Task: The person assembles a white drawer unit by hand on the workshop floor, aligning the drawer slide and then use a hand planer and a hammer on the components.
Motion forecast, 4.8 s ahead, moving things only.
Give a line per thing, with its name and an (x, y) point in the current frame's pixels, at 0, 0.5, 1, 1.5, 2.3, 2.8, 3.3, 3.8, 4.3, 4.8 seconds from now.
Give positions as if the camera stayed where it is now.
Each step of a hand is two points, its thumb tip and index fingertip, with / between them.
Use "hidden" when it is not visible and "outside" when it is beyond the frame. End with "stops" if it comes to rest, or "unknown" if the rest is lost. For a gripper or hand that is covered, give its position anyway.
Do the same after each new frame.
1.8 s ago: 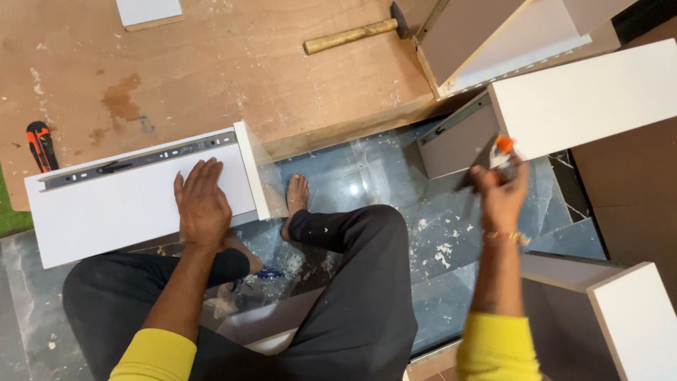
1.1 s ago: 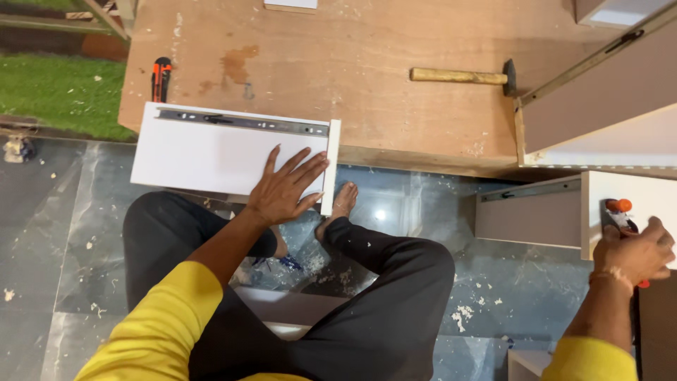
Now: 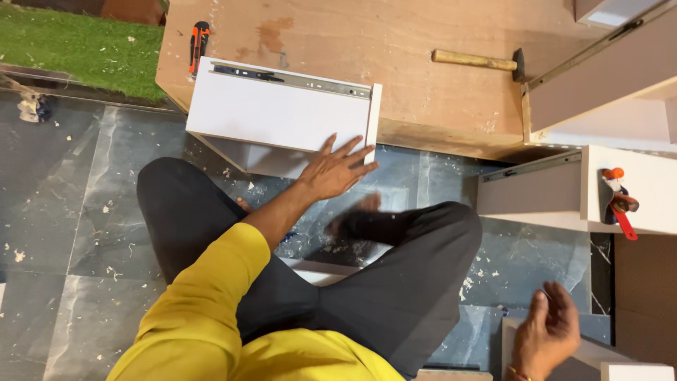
white drawer with metal slide: (284, 114) (284, 114) (284, 114) (290, 111) (282, 124) (259, 122) (226, 125) (297, 131) (383, 149) (396, 141)
left hand: (362, 177)/(377, 165) (375, 176)/(374, 166) (377, 158)/(366, 120) (376, 133)/(367, 96) (340, 150)/(346, 157) (212, 122)/(239, 117) (99, 132)/(146, 107) (199, 143)/(213, 136) (284, 160)/(289, 162) (290, 167)/(299, 170)
right hand: (540, 293)/(554, 283) (415, 221)/(422, 207) (411, 188)/(414, 178) (406, 174)/(404, 168) (416, 162)/(411, 158) (386, 149)/(394, 156) (343, 154)/(341, 159) (406, 145)/(403, 154) (483, 153)/(486, 172) (477, 132)/(492, 136)

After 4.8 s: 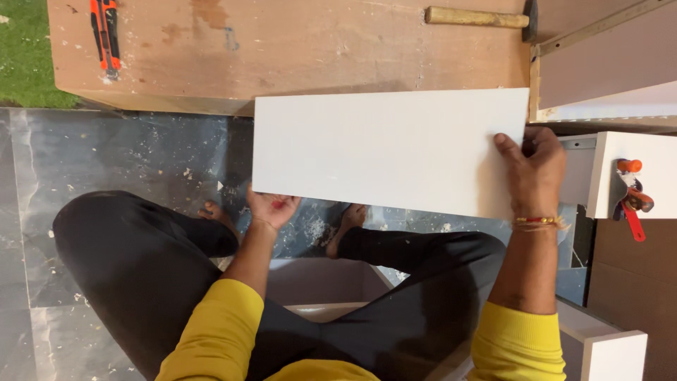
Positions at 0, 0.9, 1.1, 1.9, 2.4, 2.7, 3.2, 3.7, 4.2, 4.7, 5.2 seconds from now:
white drawer with metal slide: (394, 150) (354, 135) (352, 134) (382, 140) (424, 143) (441, 148) (443, 145) (435, 151) stops
hand plane with orange knob: (632, 197) (632, 197) (632, 197) (632, 197) (632, 197) (632, 197) (632, 197) (632, 197) (632, 197) (617, 207) (510, 232)
left hand: (261, 172)/(273, 178) (307, 142)/(270, 66) (278, 125)/(244, 60) (294, 134)/(269, 88) (354, 138)/(332, 94) (373, 135)/(353, 90) (360, 119)/(350, 82) (364, 207)/(357, 168) (317, 202)/(340, 161) (320, 200)/(327, 155) (376, 236)/(371, 183)
right hand: (496, 137)/(513, 139) (431, 166)/(464, 160) (436, 160)/(426, 159) (467, 157)/(462, 151) (511, 163)/(513, 157) (439, 160)/(458, 132) (381, 194)/(355, 160) (408, 256)/(392, 245) (554, 236)/(567, 228) (595, 211)/(621, 215) (510, 237)/(509, 233)

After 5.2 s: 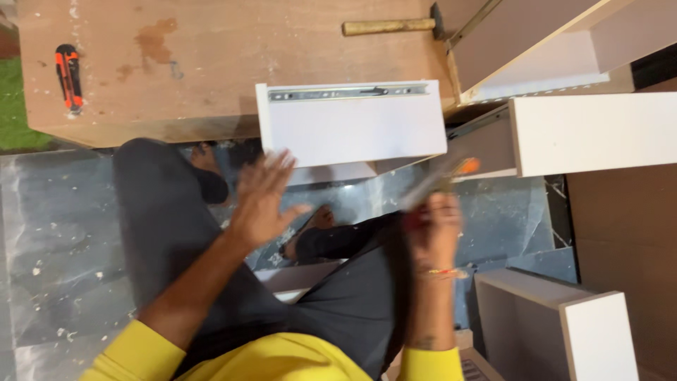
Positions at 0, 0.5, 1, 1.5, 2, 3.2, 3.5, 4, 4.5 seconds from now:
hand plane with orange knob: (436, 188) (267, 223) (263, 225) (263, 227) (233, 209) (224, 191) (223, 195) (258, 217) (292, 211)
left hand: (307, 207)/(292, 157) (270, 251)/(266, 215) (263, 247)/(251, 210) (263, 253)/(253, 212) (247, 226)/(230, 197) (235, 206)/(230, 188) (235, 210)/(229, 189) (263, 232)/(264, 211) (289, 238)/(283, 203)
right hand: (435, 192)/(436, 190) (290, 227)/(281, 219) (306, 207)/(269, 206) (308, 203)/(270, 208) (304, 222)/(302, 213) (343, 211)/(341, 208) (342, 217)/(341, 212) (262, 247)/(278, 205) (297, 215)/(308, 189)

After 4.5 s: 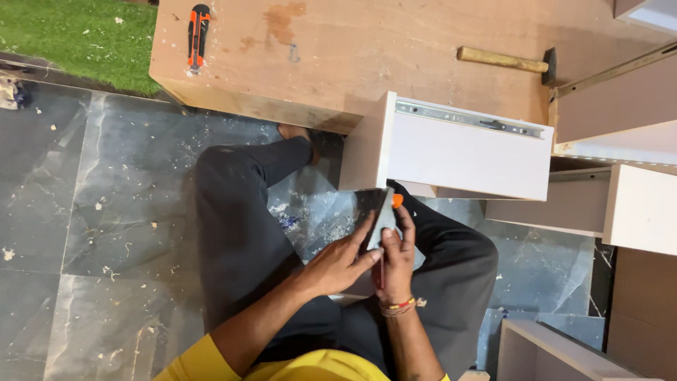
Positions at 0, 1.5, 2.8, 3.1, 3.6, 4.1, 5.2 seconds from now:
hand plane with orange knob: (383, 225) (374, 205) (385, 138) (381, 188) (378, 189) (388, 102) (379, 159)
left hand: (375, 251)/(370, 213) (369, 192)/(377, 171) (381, 118)/(389, 103) (374, 171)/(384, 157) (371, 171)/(378, 153) (388, 76)/(396, 62) (371, 140)/(380, 125)
right hand: (387, 231)/(398, 205) (363, 222)/(376, 173) (373, 143)/(395, 102) (369, 193)/(386, 151) (365, 191)/(382, 151) (373, 100)/(396, 59) (375, 161)/(383, 118)

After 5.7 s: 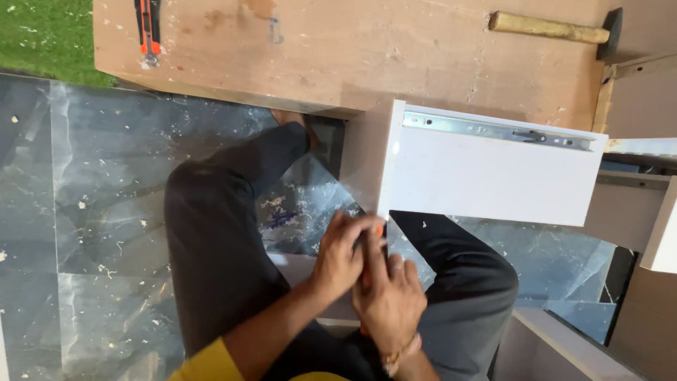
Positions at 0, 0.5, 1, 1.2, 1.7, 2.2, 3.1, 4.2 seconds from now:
hand plane with orange knob: (371, 262) (386, 149) (398, 105) (383, 184) (400, 96) (393, 161) (400, 124) (388, 178)
left hand: (382, 238)/(380, 220) (381, 117)/(392, 97) (395, 69)/(407, 49) (378, 150)/(386, 136) (397, 63)/(410, 44) (390, 124)/(394, 111) (395, 84)/(410, 64) (384, 141)/(393, 127)
right hand: (372, 256)/(377, 216) (378, 153)/(398, 102) (383, 108)/(402, 56) (372, 187)/(389, 140) (385, 106)/(406, 54) (382, 162)/(405, 113) (388, 125)/(412, 76) (380, 174)/(398, 129)

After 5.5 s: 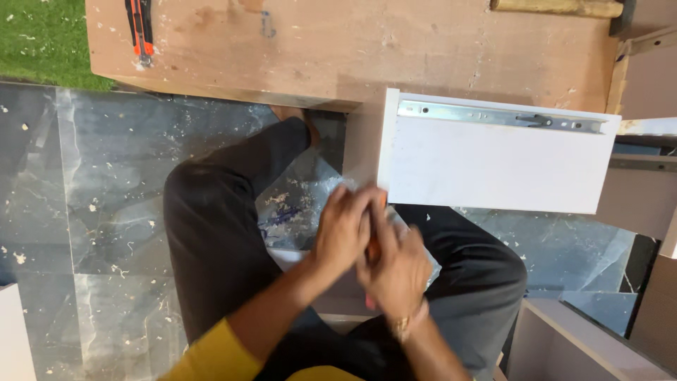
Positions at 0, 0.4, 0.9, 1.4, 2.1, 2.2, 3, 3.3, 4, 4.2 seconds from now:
hand plane with orange knob: (373, 241) (390, 117) (384, 138) (371, 266) (377, 236) (373, 258) (379, 217) (394, 121) (390, 135) (373, 239)
left hand: (368, 208)/(378, 194) (382, 77)/(392, 53) (380, 101)/(391, 85) (368, 221)/(380, 207) (370, 200)/(381, 185) (368, 215)/(379, 200) (371, 183)/(383, 167) (389, 82)/(401, 67) (385, 92)/(397, 74) (367, 198)/(379, 179)
right hand: (363, 244)/(377, 198) (376, 122)/(397, 66) (371, 139)/(389, 92) (360, 264)/(376, 217) (365, 233)/(381, 189) (360, 259)/(375, 211) (368, 219)/(384, 173) (377, 127)/(401, 75) (378, 131)/(399, 83) (362, 237)/(376, 188)

